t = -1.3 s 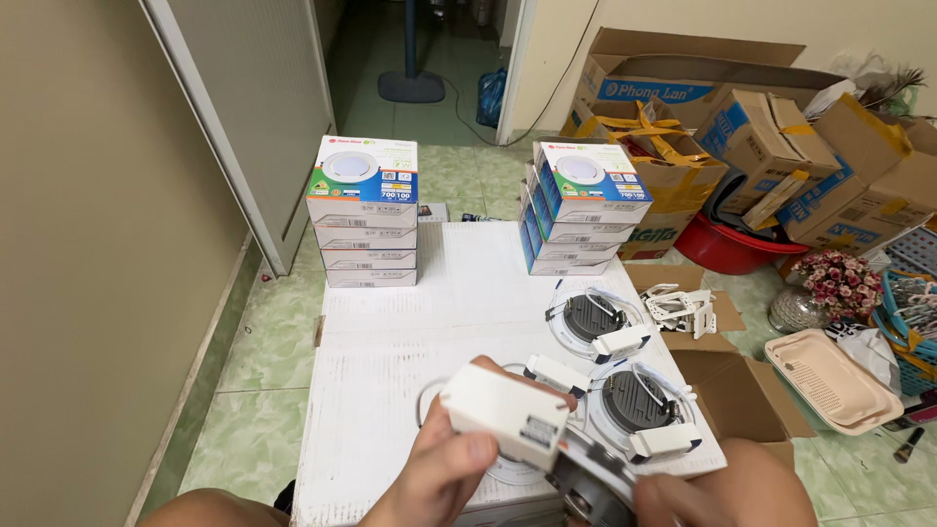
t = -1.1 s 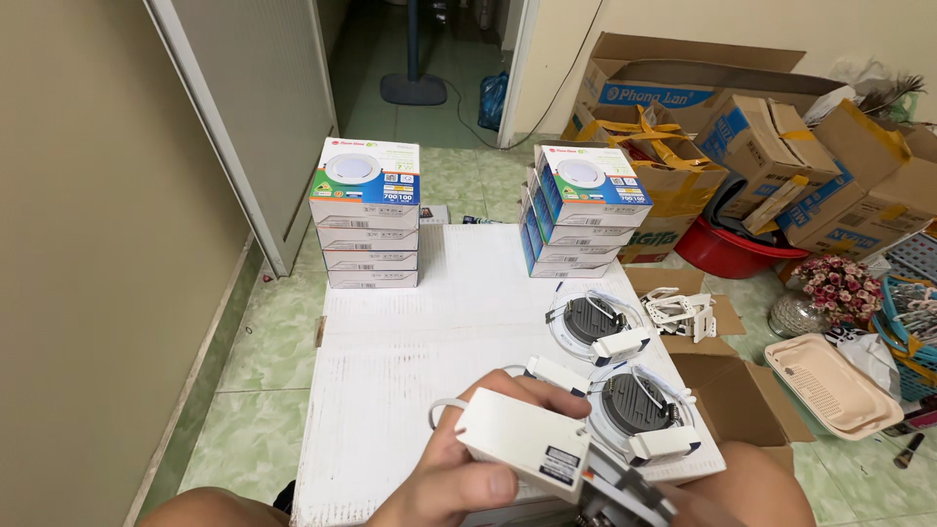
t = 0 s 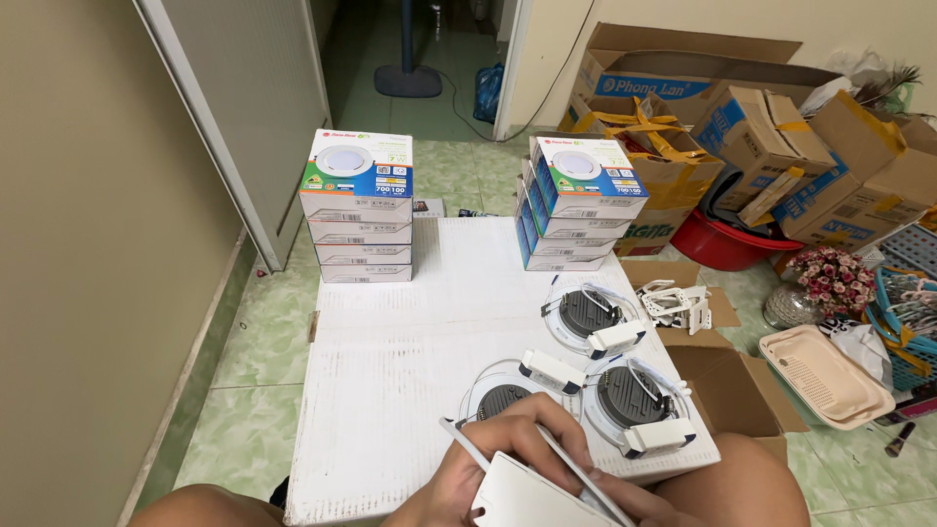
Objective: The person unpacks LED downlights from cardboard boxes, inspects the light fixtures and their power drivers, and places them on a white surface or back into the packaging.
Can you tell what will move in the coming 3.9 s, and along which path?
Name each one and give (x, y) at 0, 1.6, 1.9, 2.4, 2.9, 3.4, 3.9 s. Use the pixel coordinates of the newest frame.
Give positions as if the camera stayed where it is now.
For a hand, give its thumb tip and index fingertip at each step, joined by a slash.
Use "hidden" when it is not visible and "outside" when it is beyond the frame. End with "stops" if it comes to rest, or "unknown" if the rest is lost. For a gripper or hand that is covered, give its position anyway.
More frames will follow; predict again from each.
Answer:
round LED downlight with white driver: (564, 501) (550, 478) (558, 463) (572, 462) (567, 466) (595, 470) (594, 475)
left hand: outside/(560, 488) (481, 366)/(475, 351) (485, 370)/(459, 382) (494, 431)/(508, 380) (494, 387)/(492, 386) (510, 423)/(522, 364) (519, 415)/(517, 378)

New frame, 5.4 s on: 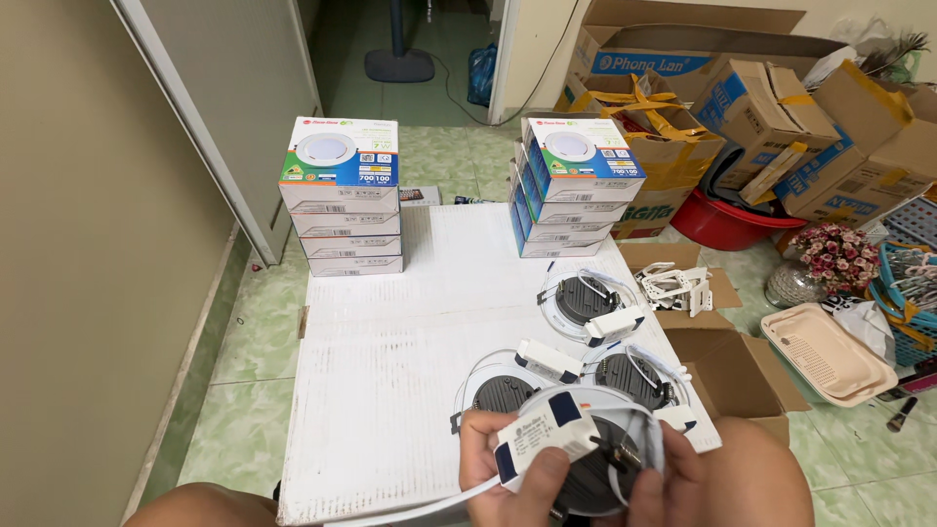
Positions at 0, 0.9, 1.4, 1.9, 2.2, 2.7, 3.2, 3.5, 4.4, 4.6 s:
round LED downlight with white driver: (589, 457) (520, 496) (482, 518) (509, 521) (521, 522) (566, 525) (547, 512) (553, 513) (549, 519) (572, 516)
left hand: (556, 448)/(522, 437) (558, 451)/(515, 417) (515, 436)/(515, 393) (517, 371)/(528, 387) (571, 388)/(594, 378) (487, 391)/(550, 416) (598, 395)/(607, 339) (598, 434)/(651, 365) (593, 458)/(643, 422) (597, 475)/(603, 466)
right hand: (650, 472)/(661, 429) (562, 468)/(548, 405) (526, 496)/(522, 405) unknown

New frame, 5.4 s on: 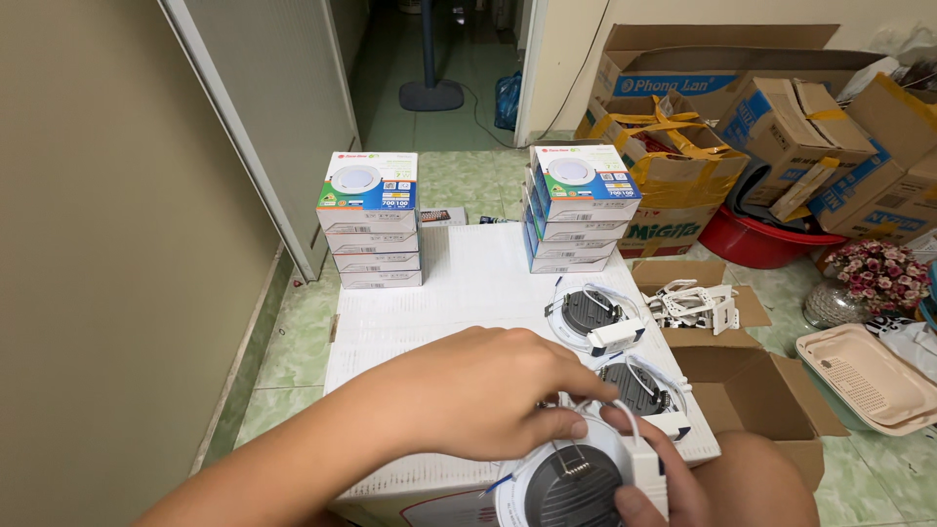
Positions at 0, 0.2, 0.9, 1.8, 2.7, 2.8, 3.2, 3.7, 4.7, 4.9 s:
round LED downlight with white driver: (571, 483) (582, 451) (542, 307) (527, 296) (555, 276) (557, 273) (566, 268) (549, 274) (632, 253) (700, 233)
left hand: (581, 426)/(614, 403) (544, 407)/(576, 367) (482, 293)/(476, 292) (471, 316)/(466, 302) (521, 312)/(506, 277) (520, 302)/(513, 281) (521, 300)/(501, 252) (502, 292)/(501, 273) (527, 205)/(506, 213) (569, 163)/(506, 185)
right hand: (620, 490)/(608, 415) (627, 450)/(628, 384) (576, 313)/(588, 256) (555, 297)/(565, 250) (602, 276)/(609, 238) (607, 275)/(617, 236) (613, 283)/(639, 241) (577, 301)/(619, 244) (648, 285)/(698, 227) (716, 264)/(775, 209)

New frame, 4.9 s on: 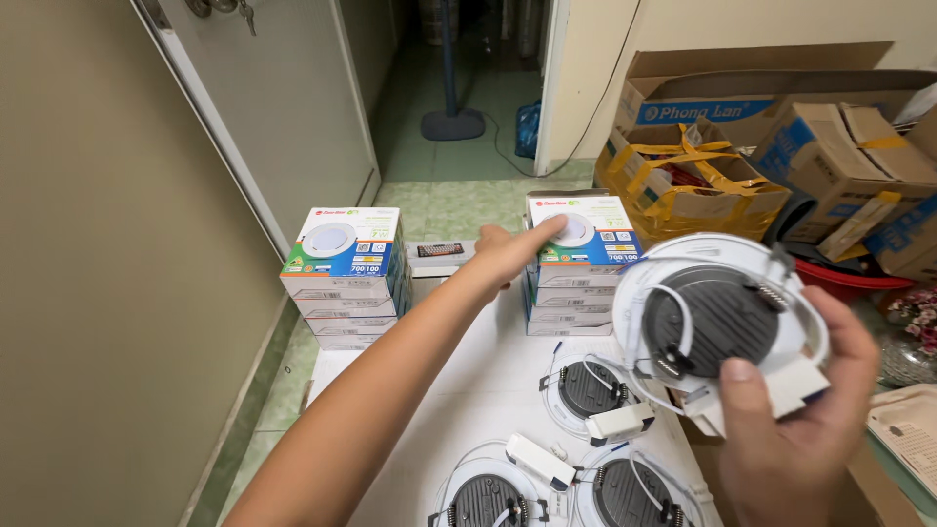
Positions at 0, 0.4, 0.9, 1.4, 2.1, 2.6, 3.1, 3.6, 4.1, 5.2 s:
round LED downlight with white driver: (712, 322) (753, 319) (632, 365) (443, 409) (306, 398) (349, 326) (373, 344) (363, 351) (358, 349) (358, 345)
white and blue downlight box: (584, 237) (561, 237) (462, 317) (345, 396) (306, 470) (326, 436) (345, 418) (344, 414) (338, 406) (336, 404)
left hand: (561, 220)/(499, 236) (552, 226)/(533, 232) (435, 326)/(436, 263) (341, 349)/(361, 324) (303, 357)/(320, 322) (306, 359)/(327, 340) (326, 382)/(339, 337) (329, 377)/(333, 324) (319, 363)/(304, 333) (298, 361)/(302, 351)
right hand: (732, 365)/(810, 299) (793, 361)/(866, 292) (666, 402)/(690, 316) (471, 418)/(480, 334) (326, 384)/(317, 325) (363, 377)/(396, 289) (402, 383)/(411, 299) (390, 388)/(389, 318) (388, 382)/(388, 322) (397, 372)/(400, 317)

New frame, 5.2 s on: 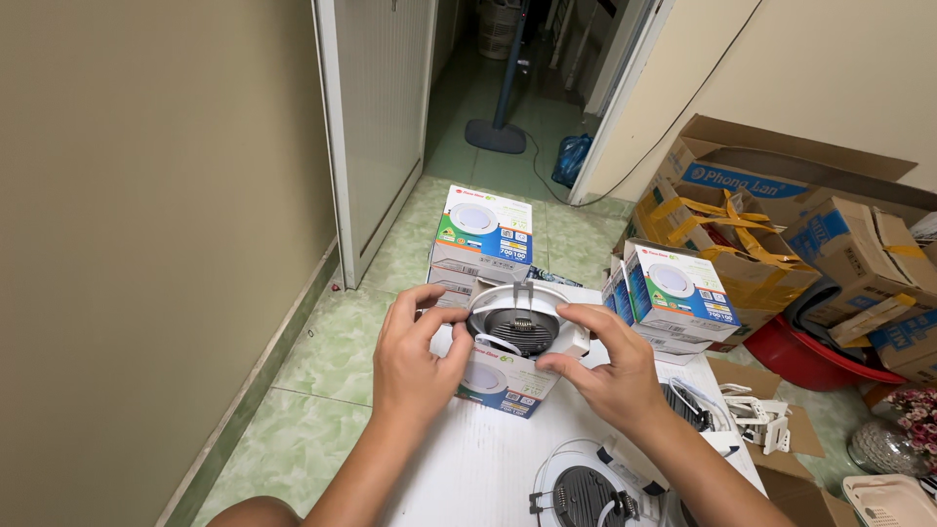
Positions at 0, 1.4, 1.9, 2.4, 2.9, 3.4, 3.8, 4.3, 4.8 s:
round LED downlight with white driver: (521, 324) (508, 338) (502, 351) (511, 346) (513, 339) (511, 339) (526, 336) stops
white and blue downlight box: (504, 373) (501, 372) (502, 370) (509, 367) (509, 359) stops
small white wire connector: hidden hidden hidden hidden hidden hidden (756, 407) (688, 372) (642, 368)
left hand: (455, 326)/(462, 318) (463, 329)/(480, 307) (477, 338)/(473, 304) (483, 399)/(469, 340) (480, 407)/(474, 345) (477, 407)/(465, 336) (446, 396)/(406, 350) (679, 393)/(677, 363) (643, 373)/(639, 357)
right hand: (540, 356)/(561, 307) (537, 372)/(539, 320) (546, 373)/(546, 330) (680, 354)/(663, 344) (777, 424)/(756, 408) (732, 448)/(723, 422) (755, 422)/(754, 404) (690, 390)/(687, 362) (643, 392)/(643, 358)

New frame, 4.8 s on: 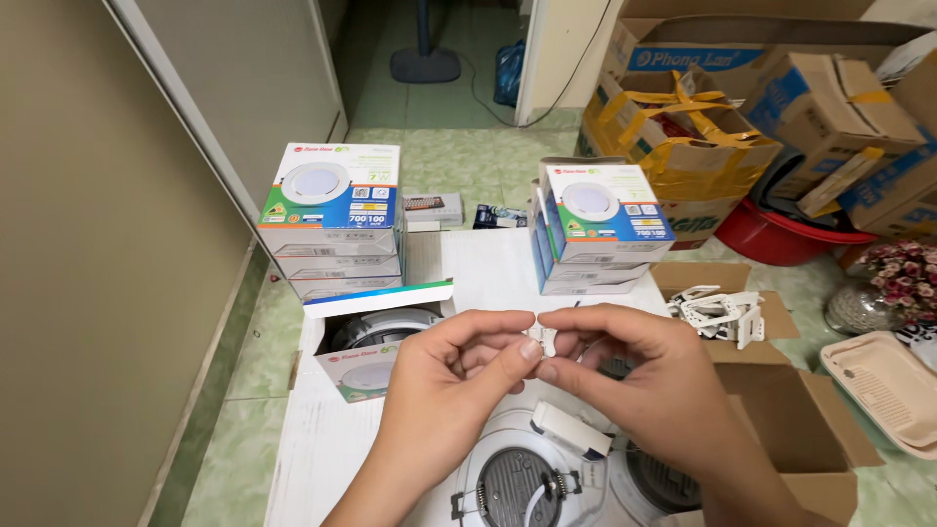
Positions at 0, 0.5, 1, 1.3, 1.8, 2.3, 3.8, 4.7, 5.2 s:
left hand: (537, 349)/(537, 324) (529, 364)/(528, 332) (527, 358)/(536, 338) (535, 363)/(537, 339) stops
right hand: (545, 369)/(542, 324) (541, 371)/(534, 341) (553, 370)/(541, 336) (550, 365)/(539, 346) (544, 378)/(539, 333) (549, 366)/(544, 350) (551, 367)/(544, 342) (542, 378)/(542, 335) (532, 374)/(533, 332)

